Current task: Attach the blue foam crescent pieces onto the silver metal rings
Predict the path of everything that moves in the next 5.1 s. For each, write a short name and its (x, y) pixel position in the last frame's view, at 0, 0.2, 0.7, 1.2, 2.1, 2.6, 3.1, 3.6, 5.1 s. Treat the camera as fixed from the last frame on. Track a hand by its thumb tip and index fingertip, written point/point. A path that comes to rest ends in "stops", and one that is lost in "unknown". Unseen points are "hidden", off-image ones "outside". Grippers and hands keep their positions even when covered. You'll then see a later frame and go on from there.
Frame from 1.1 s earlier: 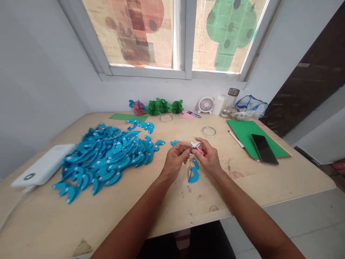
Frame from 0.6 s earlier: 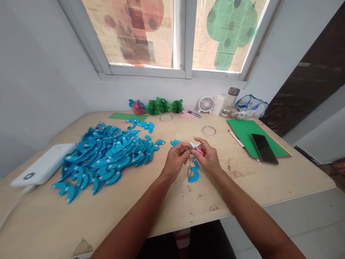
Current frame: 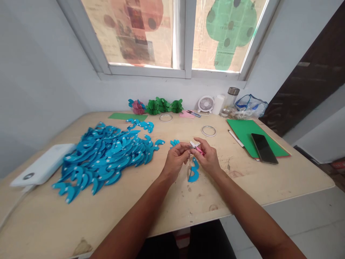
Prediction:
small pink and white hand tool: (197, 147) (197, 147) (203, 145) (211, 139) (195, 150) (194, 152) (192, 155) (192, 155) hidden
thin cord with white beads: (190, 155) (190, 155) (192, 150) (201, 142) (188, 154) (186, 154) (186, 154) (186, 155) (189, 155)
left hand: (194, 151)/(192, 149) (193, 150)/(192, 149) (193, 150)/(192, 149) (204, 146)/(206, 141) (186, 151)/(189, 146) (183, 150)/(185, 144) (185, 150)/(185, 151) (185, 150)/(185, 153) (187, 153)/(185, 149)
right hand: (192, 151)/(194, 141) (193, 151)/(194, 140) (198, 147)/(201, 135) (207, 141)/(211, 130) (191, 153)/(192, 140) (189, 156)/(190, 141) (187, 159)/(187, 144) (187, 159)/(186, 144) (204, 150)/(206, 144)

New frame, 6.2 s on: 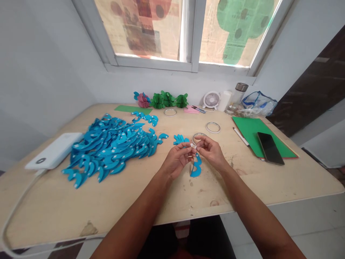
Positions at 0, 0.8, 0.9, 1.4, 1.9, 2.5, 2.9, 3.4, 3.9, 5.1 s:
left hand: (193, 149)/(192, 146) (193, 148)/(190, 145) (194, 148)/(189, 145) (193, 148)/(188, 144) (193, 150)/(186, 138) (193, 151)/(188, 136) (193, 149)/(184, 136) (193, 148)/(190, 143) (194, 149)/(191, 145) (192, 147)/(189, 146)
right hand: (197, 148)/(194, 139) (195, 151)/(193, 140) (195, 151)/(193, 140) (195, 151)/(193, 141) (195, 150)/(193, 140) (194, 152)/(192, 141) (196, 150)/(194, 140) (198, 143)/(197, 138) (198, 143)/(195, 138) (201, 141)/(197, 136)

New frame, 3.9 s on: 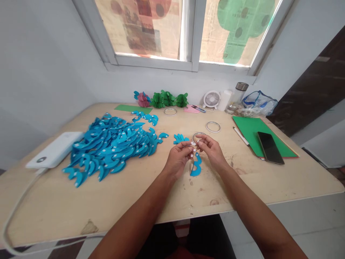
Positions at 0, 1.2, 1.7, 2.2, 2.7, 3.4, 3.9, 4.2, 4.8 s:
thin cord with white beads: (194, 148) (191, 150) (191, 150) (191, 150) (192, 151) (194, 151) (197, 153) (200, 155) (197, 154)
left hand: (194, 148)/(191, 145) (192, 147)/(189, 145) (192, 147)/(190, 145) (192, 146)/(190, 146) (194, 147)/(191, 146) (196, 148)/(194, 148) (198, 150)/(196, 150) (202, 152)/(199, 153) (201, 151)/(194, 144)

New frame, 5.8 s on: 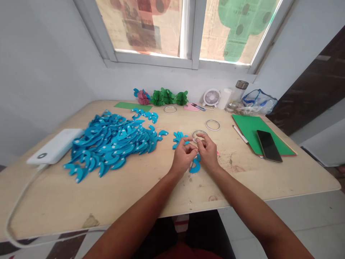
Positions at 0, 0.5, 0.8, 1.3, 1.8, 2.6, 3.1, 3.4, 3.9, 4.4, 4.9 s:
left hand: (198, 150)/(194, 141) (198, 151)/(194, 141) (199, 152)/(194, 141) (198, 151)/(194, 140) (198, 150)/(194, 140) (198, 151)/(196, 141) (196, 149)/(196, 141) (194, 146)/(192, 137) (192, 146)/(193, 138) (191, 145)/(187, 134) (197, 153)/(191, 133)
right hand: (198, 140)/(195, 136) (196, 140)/(195, 137) (196, 140)/(196, 136) (195, 139)/(195, 136) (197, 138)/(196, 135) (199, 138)/(196, 138) (205, 134)/(204, 138) (205, 134)/(202, 133) (204, 135)/(197, 139) (206, 133)/(199, 137) (208, 133)/(203, 136)

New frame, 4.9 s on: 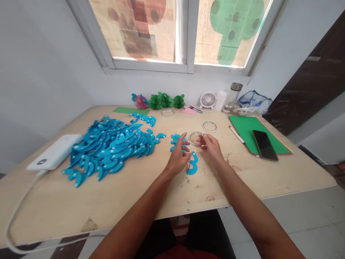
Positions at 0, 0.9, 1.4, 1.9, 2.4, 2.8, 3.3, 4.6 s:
thin cord with white beads: (191, 150) (193, 152) (194, 152) (190, 153) (186, 150) (186, 149) (186, 149) (196, 144)
joined blue foam crescents: (193, 164) (193, 164) (193, 164) (194, 166) (193, 166) (191, 167) (190, 167) (190, 152)
left hand: (194, 154)/(187, 135) (192, 161)/(192, 138) (194, 161)/(194, 139) (189, 152)/(181, 136) (185, 149)/(178, 135) (182, 145)/(177, 135) (184, 145)/(179, 136) (195, 157)/(192, 134)
right hand: (204, 134)/(199, 137) (203, 134)/(200, 137) (203, 134)/(199, 137) (201, 136)/(197, 139) (197, 138)/(190, 140) (195, 139)/(188, 142) (197, 138)/(190, 142) (206, 131)/(201, 135)

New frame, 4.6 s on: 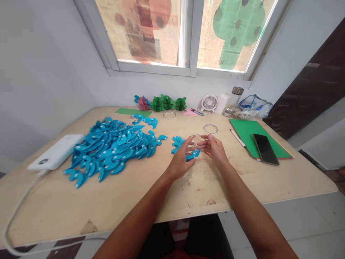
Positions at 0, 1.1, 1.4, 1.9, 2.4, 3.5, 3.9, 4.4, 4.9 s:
thin cord with white beads: (197, 147) (202, 146) (195, 144) (194, 145) (193, 146) (191, 150) (187, 151) (186, 151) (194, 147)
joined blue foam crescents: (192, 155) (190, 149) (186, 144) (185, 143) (185, 144) (181, 142) (181, 146) (182, 147) (186, 149)
left hand: (196, 160)/(194, 137) (188, 151)/(186, 136) (187, 147)/(179, 134) (186, 147)/(178, 134) (184, 148)/(178, 134) (183, 145)/(176, 133) (181, 148)/(178, 134) (182, 149)/(182, 135) (188, 150)/(182, 138)
right hand: (208, 134)/(202, 138) (207, 135)/(202, 138) (198, 143)/(195, 143) (197, 144)/(192, 145) (195, 146)/(193, 147) (194, 151)/(191, 152) (193, 154)/(186, 150) (192, 152)/(184, 151) (198, 144)/(192, 145)

